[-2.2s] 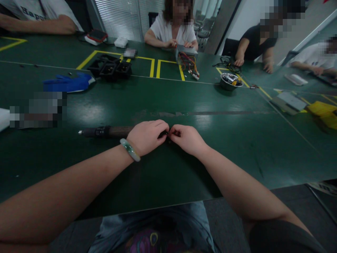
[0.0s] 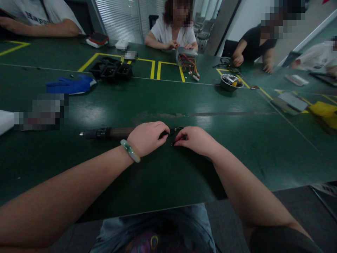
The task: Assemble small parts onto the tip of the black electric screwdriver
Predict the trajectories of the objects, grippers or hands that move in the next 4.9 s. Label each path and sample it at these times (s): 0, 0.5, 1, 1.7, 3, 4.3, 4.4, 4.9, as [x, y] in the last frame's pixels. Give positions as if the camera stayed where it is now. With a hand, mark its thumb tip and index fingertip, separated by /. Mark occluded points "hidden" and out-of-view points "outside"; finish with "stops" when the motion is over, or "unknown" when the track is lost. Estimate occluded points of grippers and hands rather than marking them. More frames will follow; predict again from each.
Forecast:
black corded electric screwdriver: [127, 133] [128, 133] [128, 133] [128, 133] [128, 132] [174, 128] [190, 128] [247, 127]
left hand: [167, 135]/[169, 132] [166, 136]/[169, 132] [167, 135]/[169, 132] [167, 136]/[168, 132] [167, 136]/[169, 132] [172, 164]/[177, 166] [172, 164]/[178, 165] [173, 164]/[180, 162]
right hand: [176, 144]/[176, 143] [175, 138]/[175, 137] [175, 137]/[175, 136] [174, 136]/[175, 135] [174, 136]/[175, 135] [210, 133]/[210, 134] [225, 134]/[224, 134] [276, 152]/[280, 150]

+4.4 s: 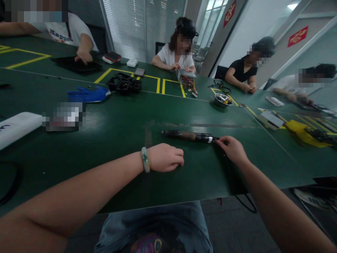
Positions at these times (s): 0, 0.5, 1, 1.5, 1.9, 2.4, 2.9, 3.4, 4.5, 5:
black corded electric screwdriver: [190, 136] [237, 138] [237, 138] [229, 134] [175, 130] [142, 140] [141, 141] [137, 141] stops
left hand: [178, 164]/[182, 166] [179, 164]/[184, 163] [179, 164]/[185, 163] [180, 164]/[186, 163] [182, 153]/[188, 151] [175, 144]/[178, 127] [176, 142]/[176, 136] [173, 143]/[171, 139] stops
right hand: [219, 142]/[219, 142] [260, 159]/[264, 158] [262, 147]/[273, 149] [244, 134]/[241, 136] [191, 124]/[189, 128] [173, 135]/[167, 133] [194, 149]/[195, 147] [197, 138]/[195, 138] [180, 143]/[178, 142] [180, 141]/[178, 140]

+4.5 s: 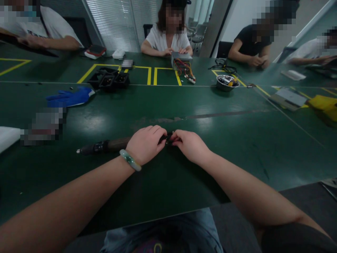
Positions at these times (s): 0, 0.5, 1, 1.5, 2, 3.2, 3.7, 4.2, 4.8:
black corded electric screwdriver: [125, 144] [125, 144] [125, 143] [125, 143] [125, 143] [140, 141] [230, 125] [256, 125] [212, 116]
left hand: [165, 140]/[166, 136] [165, 140]/[166, 136] [165, 141]/[166, 137] [165, 140]/[166, 137] [165, 141]/[166, 137] [174, 174]/[173, 173] stops
right hand: [175, 141]/[172, 141] [175, 140]/[173, 139] [172, 140]/[171, 139] [172, 140]/[172, 139] [172, 139]/[172, 138] [180, 132]/[179, 132] [261, 135]/[262, 134] [274, 136]/[281, 130] [218, 121]/[222, 114]

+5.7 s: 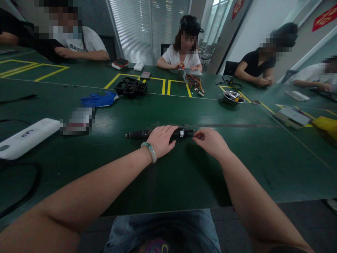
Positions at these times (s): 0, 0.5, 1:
black corded electric screwdriver: [158, 134] [157, 137] [149, 140]
left hand: [176, 140]/[178, 128] [175, 143]/[177, 135] [164, 146]/[166, 140]
right hand: [194, 139]/[194, 137] [197, 142]/[198, 140] [198, 156]/[202, 152]

